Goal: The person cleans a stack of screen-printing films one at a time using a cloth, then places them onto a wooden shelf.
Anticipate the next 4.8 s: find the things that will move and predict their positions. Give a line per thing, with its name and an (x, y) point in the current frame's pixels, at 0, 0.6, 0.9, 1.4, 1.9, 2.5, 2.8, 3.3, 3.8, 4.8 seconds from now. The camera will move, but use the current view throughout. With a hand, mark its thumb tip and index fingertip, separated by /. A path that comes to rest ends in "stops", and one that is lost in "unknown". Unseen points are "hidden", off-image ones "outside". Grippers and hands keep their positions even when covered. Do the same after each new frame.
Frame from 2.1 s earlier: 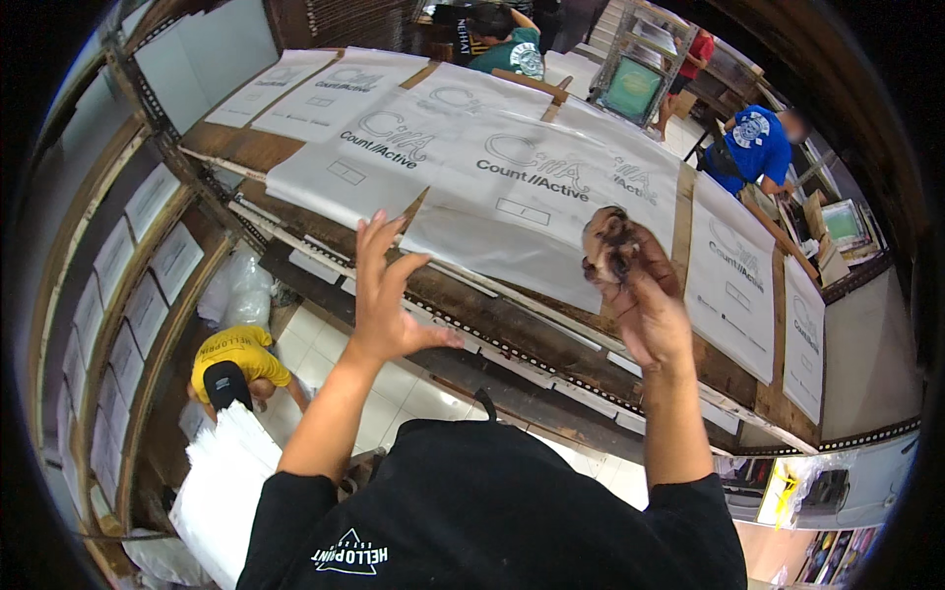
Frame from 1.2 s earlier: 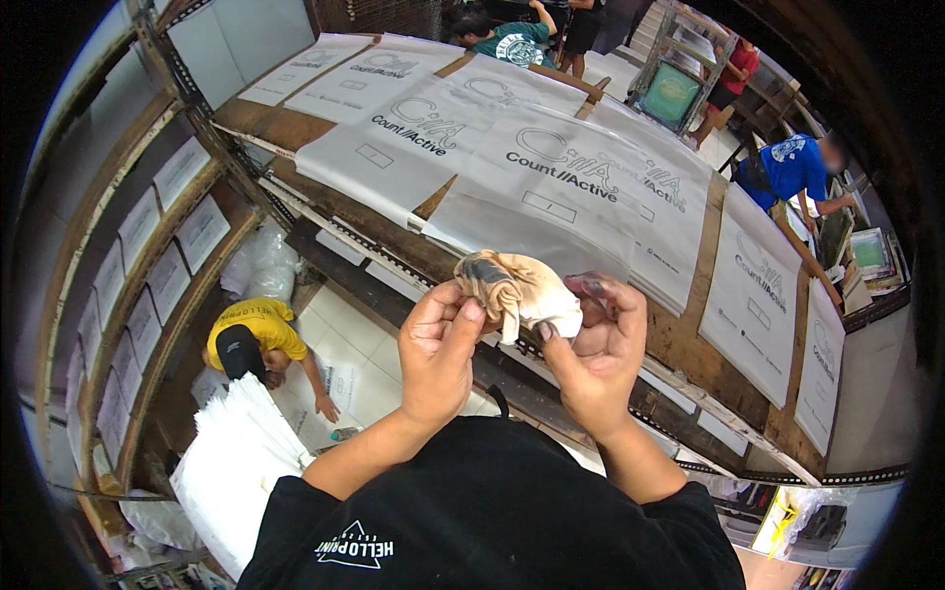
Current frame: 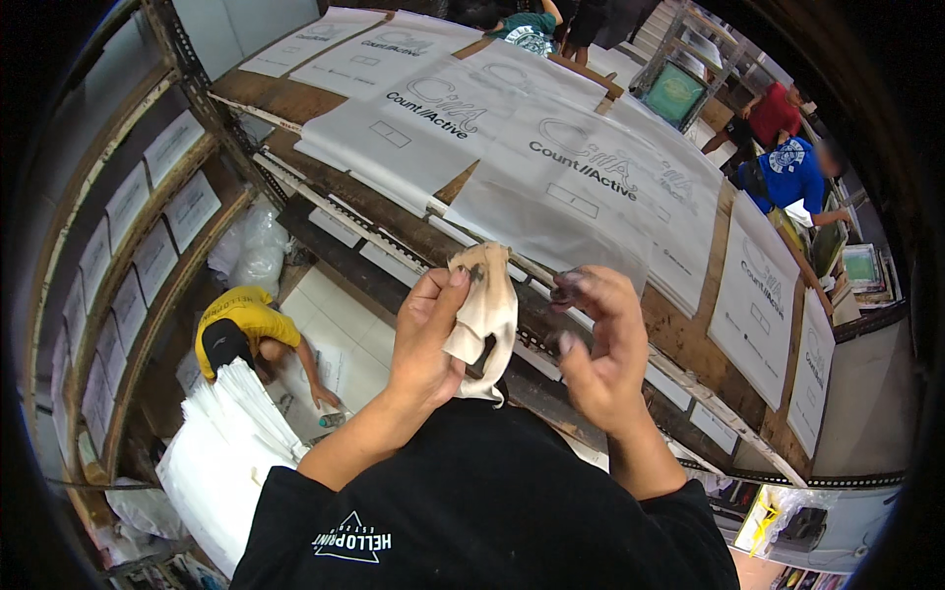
stained beige cloth: (486, 313) (489, 290) (499, 294) (506, 310) (518, 299) (525, 329) (531, 339) (552, 329) (574, 201) (491, 176)
left hand: (457, 280)/(467, 285) (472, 284)/(460, 253) (497, 303)/(481, 254) (482, 315)/(492, 276) (506, 308)/(497, 282) (493, 292)/(525, 288) (509, 297)/(512, 299) (559, 354)/(556, 305) (474, 261)/(452, 231) (465, 225)/(469, 140)
right hand: (550, 338)/(574, 281) (527, 316)/(530, 292) (546, 289)/(537, 279) (571, 285)/(562, 272) (533, 329)/(552, 279) (556, 321)/(549, 293) (558, 341)/(550, 320) (569, 360)/(569, 345) (599, 220)/(587, 181) (506, 176)/(497, 167)

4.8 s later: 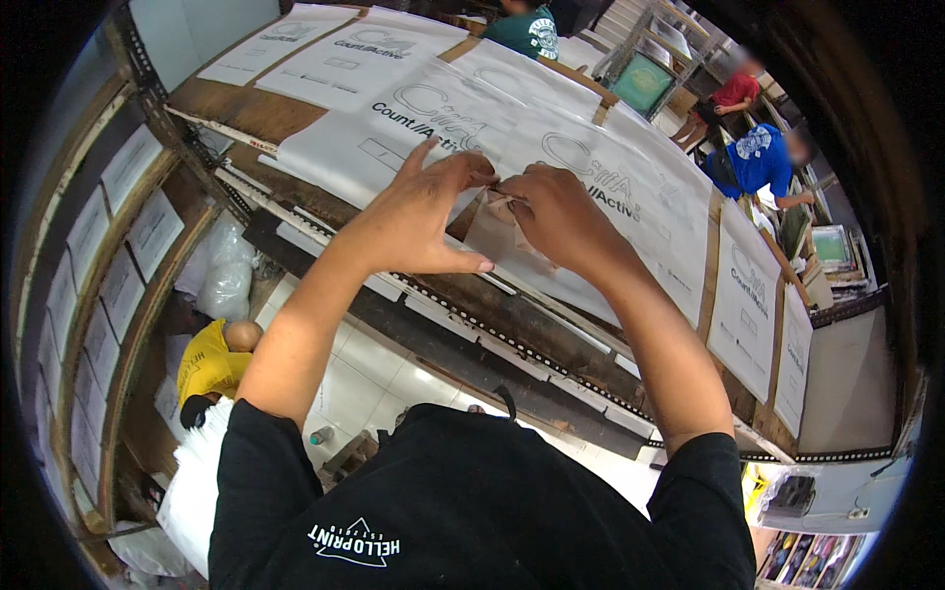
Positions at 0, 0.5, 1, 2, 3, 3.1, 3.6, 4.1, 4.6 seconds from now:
stained beige cloth: (502, 204) (493, 220) (549, 202) (600, 267) (685, 289) (665, 288) (570, 284) (633, 290) (670, 300)
translucent Count//Active printed film: (569, 201) (569, 201) (569, 201) (569, 201) (604, 212) (614, 214) (614, 224) (614, 228) (615, 235)
left hand: (479, 261)/(483, 167) (463, 286)/(489, 164) (469, 254)/(478, 161) (458, 234)/(481, 161) (485, 343)/(529, 231) (491, 355)/(543, 254) (484, 359)/(541, 280) (484, 364)/(542, 290) (482, 360)/(538, 293)
right hand: (519, 204)/(507, 193) (509, 218)/(487, 212) (572, 193)/(547, 183) (615, 262)/(598, 257) (702, 303)/(702, 273) (673, 312)/(678, 274) (557, 323)/(579, 278) (628, 307)/(640, 291) (673, 295)/(683, 290)

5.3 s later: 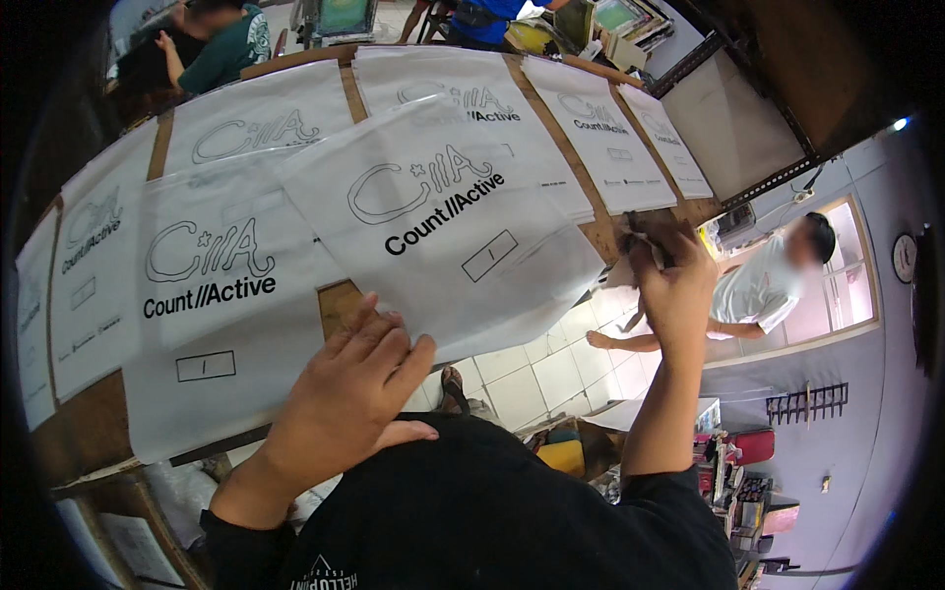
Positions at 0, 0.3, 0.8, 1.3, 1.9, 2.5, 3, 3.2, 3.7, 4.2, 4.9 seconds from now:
stained beige cloth: (632, 243) (508, 313) (494, 293) (571, 248) (542, 258) (535, 268) (565, 258) (566, 264) (502, 297) (397, 337) (674, 270)
translucent Count//Active printed film: (449, 220) (439, 227) (439, 230) (441, 229) (432, 231) (432, 231) (432, 234) (428, 233) (430, 232) (439, 233) (460, 227)
left hand: (431, 446)/(421, 351) (416, 441)/(397, 355) (408, 442)/(386, 360) (410, 438)/(387, 360) (407, 440)/(384, 363) (415, 446)/(381, 367) (415, 437)/(386, 368) (416, 437)/(385, 367) (424, 447)/(387, 372) (418, 439)/(381, 364) (430, 430)/(357, 339)
right hand: (641, 244)/(644, 233) (519, 345)/(510, 304) (501, 315)/(501, 286) (574, 242)/(584, 232) (539, 258)/(552, 247) (534, 258)/(543, 244) (562, 250)/(570, 243) (567, 261)/(567, 245) (511, 295)/(508, 277) (425, 363)/(403, 334) (693, 264)/(686, 247)

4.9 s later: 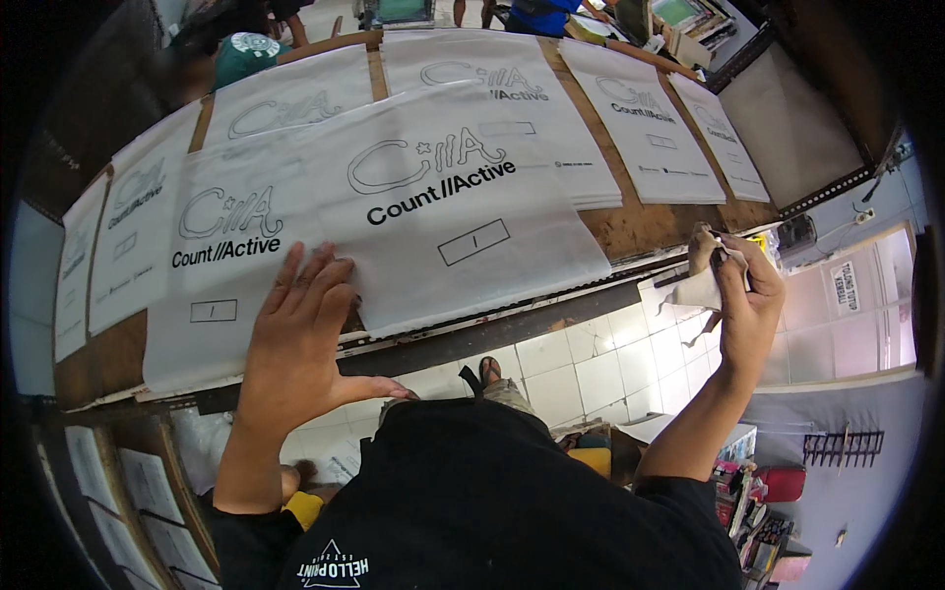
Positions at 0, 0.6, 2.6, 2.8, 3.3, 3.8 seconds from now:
stained beige cloth: (701, 270) (716, 243) (440, 475) (445, 469) (423, 466) (418, 449)
translucent Count//Active printed film: (444, 199) (446, 178) stops
left hand: (401, 400)/(342, 299) (356, 243)/(313, 195) (462, 497)/(440, 510) (467, 495)/(450, 505) (460, 487)/(455, 497) (453, 486)/(447, 498)
right hand: (723, 265)/(717, 245) (734, 239)/(723, 223) (446, 450)/(436, 445) (444, 442)/(445, 440) (430, 436)/(436, 434) (436, 439)/(444, 434)

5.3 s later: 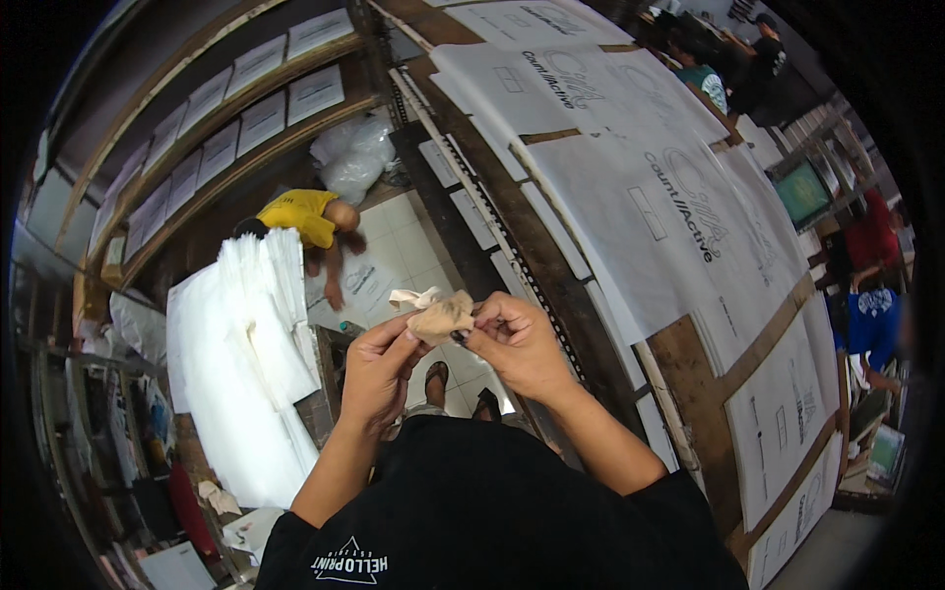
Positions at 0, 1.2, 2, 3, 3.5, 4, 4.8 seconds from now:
stained beige cloth: (439, 316) (463, 319) (538, 321) (785, 411) (773, 459) (772, 501) (731, 300)
left hand: (411, 332)/(424, 317) (440, 323)/(452, 305) (514, 299)/(528, 290) (573, 296)/(581, 209) (734, 210)/(725, 195) (728, 172)/(728, 158) (624, 406)/(636, 328)
right hand: (463, 337)/(473, 334) (480, 342)/(491, 325) (534, 349)/(552, 318) (776, 431)/(792, 417) (765, 479)/(783, 461) (757, 520)/(783, 495) (738, 319)/(746, 305)

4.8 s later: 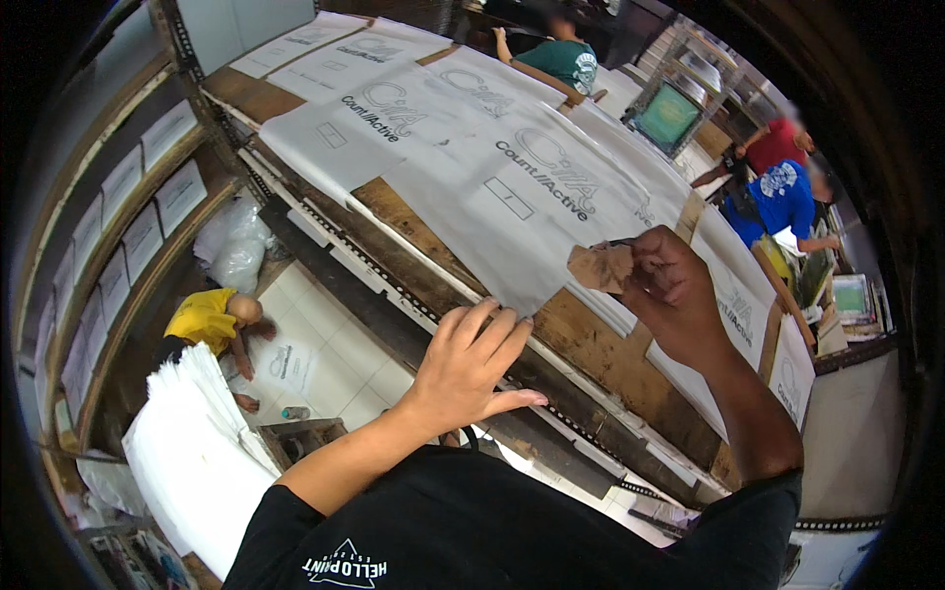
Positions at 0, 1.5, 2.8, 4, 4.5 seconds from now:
stained beige cloth: (602, 267) (516, 294) (540, 274) (451, 117) (496, 144)
left hand: (542, 401)/(521, 328) (535, 404)/(520, 333) (530, 406)/(514, 338) (521, 407)/(497, 347) (497, 430)/(468, 375)
right hand: (616, 283)/(620, 265) (545, 299)/(537, 276) (564, 280)/(558, 257) (481, 130)/(475, 108) (525, 165)/(517, 136)

